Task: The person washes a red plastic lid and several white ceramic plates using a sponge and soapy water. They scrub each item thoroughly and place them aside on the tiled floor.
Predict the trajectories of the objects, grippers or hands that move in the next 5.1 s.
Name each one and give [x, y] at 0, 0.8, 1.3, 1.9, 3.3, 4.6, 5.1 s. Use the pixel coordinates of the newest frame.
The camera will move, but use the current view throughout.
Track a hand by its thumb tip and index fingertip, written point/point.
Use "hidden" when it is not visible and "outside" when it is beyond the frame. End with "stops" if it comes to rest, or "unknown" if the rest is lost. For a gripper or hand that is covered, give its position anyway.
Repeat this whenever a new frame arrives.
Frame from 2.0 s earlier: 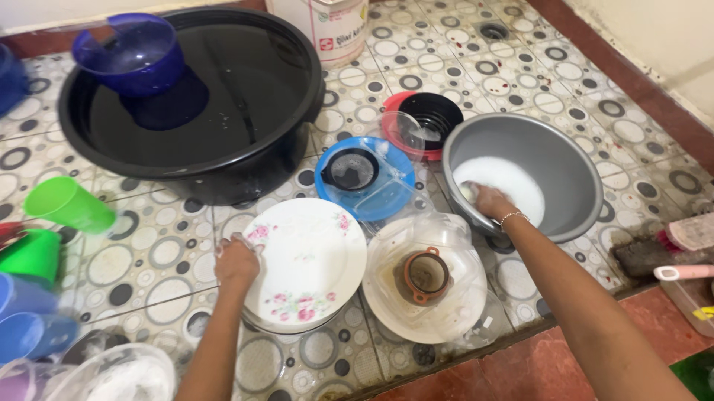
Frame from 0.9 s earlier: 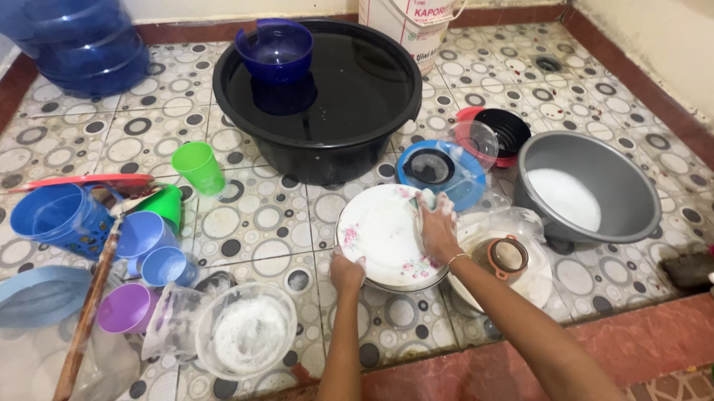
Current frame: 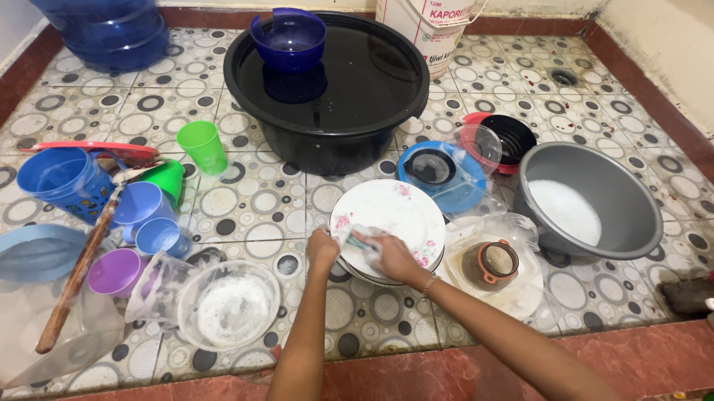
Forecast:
green and yellow sponge: [359, 239] [396, 184] [340, 217] [411, 258] [417, 207] [423, 226] [347, 230]
left hand: [337, 239]/[328, 230] [335, 238]/[326, 229] [322, 232]/[333, 232] [342, 239]/[331, 230] [352, 238]/[332, 234] [346, 234]/[329, 230] [326, 225]/[337, 231]
right hand: [368, 253]/[353, 230] [405, 199]/[391, 174] [349, 231]/[330, 208] [422, 272]/[397, 258] [429, 222]/[410, 204] [435, 248]/[419, 225] [356, 240]/[345, 223]

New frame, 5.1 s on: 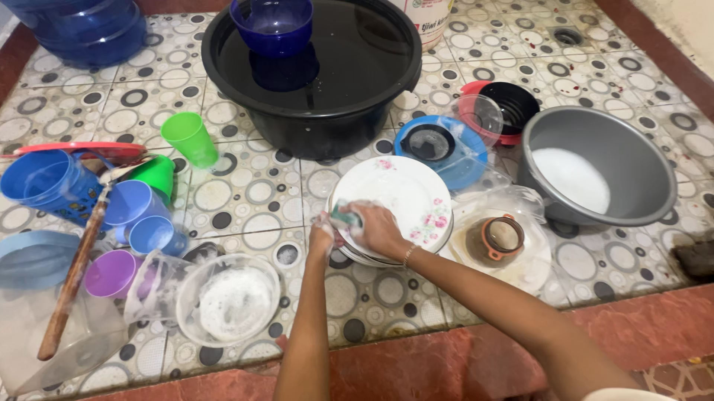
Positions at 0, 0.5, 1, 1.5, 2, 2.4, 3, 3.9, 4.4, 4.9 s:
green and yellow sponge: [345, 217] [392, 162] [402, 227] [381, 246] [429, 181] [366, 163] [395, 218] [403, 225] [365, 192] [414, 186]
left hand: [325, 213]/[337, 219] [343, 221]/[332, 215] [341, 220]/[331, 214] [339, 221]/[328, 213] [339, 219]/[329, 209] [339, 220]/[329, 209] [342, 221]/[334, 209] [351, 224]/[346, 211] [348, 222]/[340, 210] [344, 221]/[331, 210]
right hand: [355, 227]/[343, 210] [405, 177]/[391, 160] [414, 234]/[396, 224] [392, 259]/[374, 246] [444, 192]/[427, 177] [375, 177]/[366, 155] [404, 230]/[387, 217] [415, 239]/[398, 223] [381, 204]/[363, 187] [431, 201]/[412, 185]

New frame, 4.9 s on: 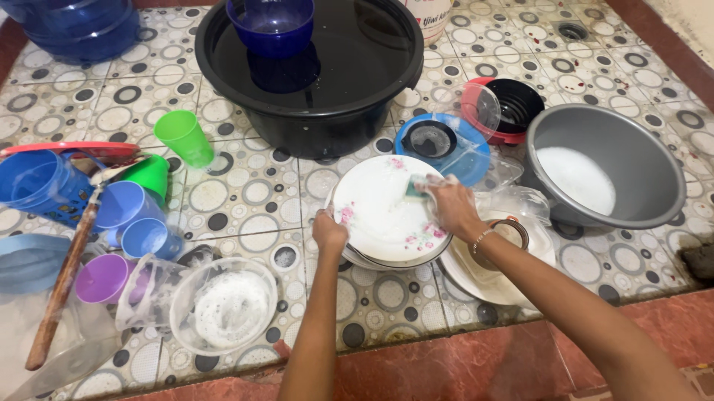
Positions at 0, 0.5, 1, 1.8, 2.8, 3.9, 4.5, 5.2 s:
green and yellow sponge: [417, 187] [353, 179] [393, 236] [330, 194] [376, 239] [414, 158] [368, 173] [355, 229]
right hand: [434, 202]/[415, 186] [367, 192]/[347, 175] [400, 248]/[379, 236] [341, 205]/[332, 185] [390, 253]/[375, 239] [420, 175]/[415, 156] [383, 188]/[369, 165] [360, 243]/[358, 227]

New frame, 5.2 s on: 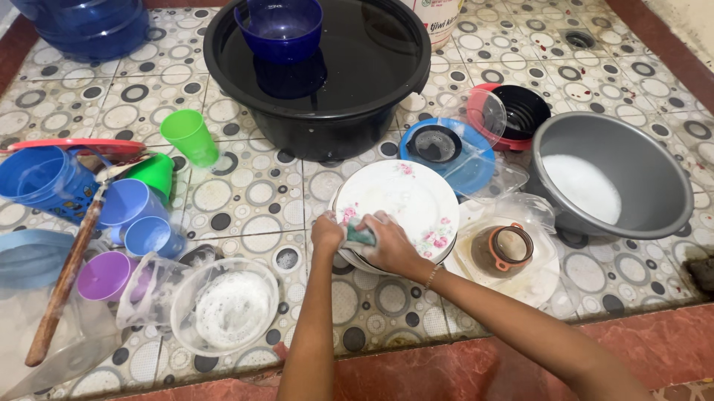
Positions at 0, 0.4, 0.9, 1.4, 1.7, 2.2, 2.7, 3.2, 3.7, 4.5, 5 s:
green and yellow sponge: [358, 234] [398, 261] [423, 159] [370, 227] [420, 182] [392, 171] [372, 165] [387, 159] [385, 159] [360, 182] [439, 192]
left hand: [345, 224]/[334, 216] [348, 225]/[335, 216] [346, 222]/[333, 213] [346, 224]/[336, 214] [344, 224]/[335, 213] [358, 231]/[336, 216] [359, 225]/[340, 213] [363, 226]/[347, 206] [355, 225]/[343, 210] [354, 229]/[343, 212] [350, 227]/[342, 209]
right hand: [363, 248]/[361, 231] [406, 275]/[399, 262] [431, 179]/[427, 158] [377, 238]/[370, 223] [422, 200]/[426, 175] [387, 190]/[388, 170] [372, 183]/[369, 169] [389, 174]/[385, 157] [387, 177]/[381, 163] [367, 196]/[363, 183] [451, 203]/[443, 195]

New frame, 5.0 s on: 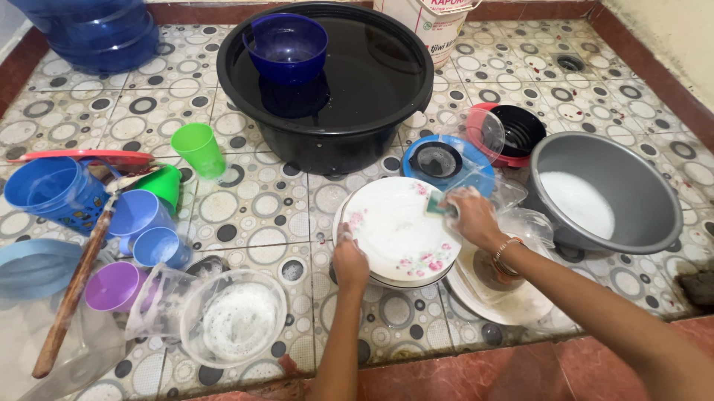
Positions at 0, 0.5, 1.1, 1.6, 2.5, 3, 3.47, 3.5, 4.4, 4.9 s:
green and yellow sponge: [440, 205] [384, 257] [404, 183] [427, 245] [396, 183] [430, 249] [354, 230] [352, 225] [412, 256] [380, 212]
left hand: [352, 240]/[344, 222] [345, 233]/[345, 221] [354, 247]/[340, 231] [349, 242]/[339, 228] [344, 241]/[338, 231] [341, 239]/[335, 229] [325, 225]/[340, 241] [325, 225]/[340, 245] [346, 240]/[340, 231] [348, 239]/[340, 235]
right hand: [451, 216]/[443, 208] [388, 269]/[383, 258] [413, 194]/[406, 184] [438, 260]/[430, 245] [409, 195]/[399, 185] [446, 264]/[434, 254] [366, 245]/[360, 234] [364, 239]/[358, 227] [421, 273]/[416, 258] [391, 222]/[383, 212]

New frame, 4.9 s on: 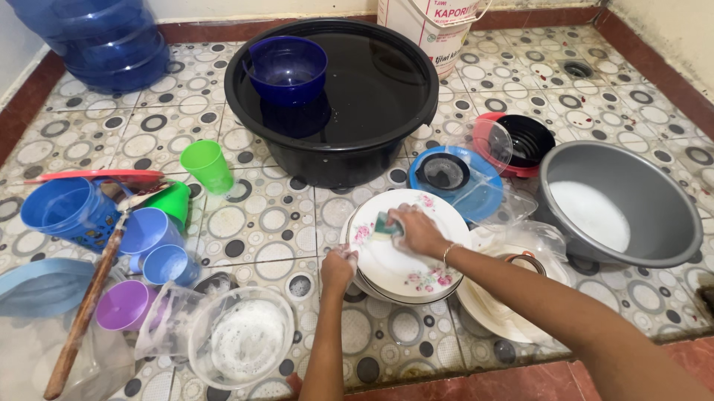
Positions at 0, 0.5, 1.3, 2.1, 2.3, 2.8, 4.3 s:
green and yellow sponge: [387, 226] [426, 234] [376, 205] [391, 286] [355, 244] [422, 210] [467, 238]
left hand: [356, 253]/[347, 248] [358, 253]/[346, 246] [331, 232]/[350, 246] [342, 231]/[345, 249] [329, 231]/[346, 252] [356, 257]/[341, 244] [453, 269]/[446, 260]
right hand: [398, 235]/[390, 226] [437, 248]/[430, 236] [378, 219]/[380, 205] [400, 303]/[388, 282] [365, 260]/[361, 244] [433, 225]/[424, 208] [477, 253]/[471, 231]

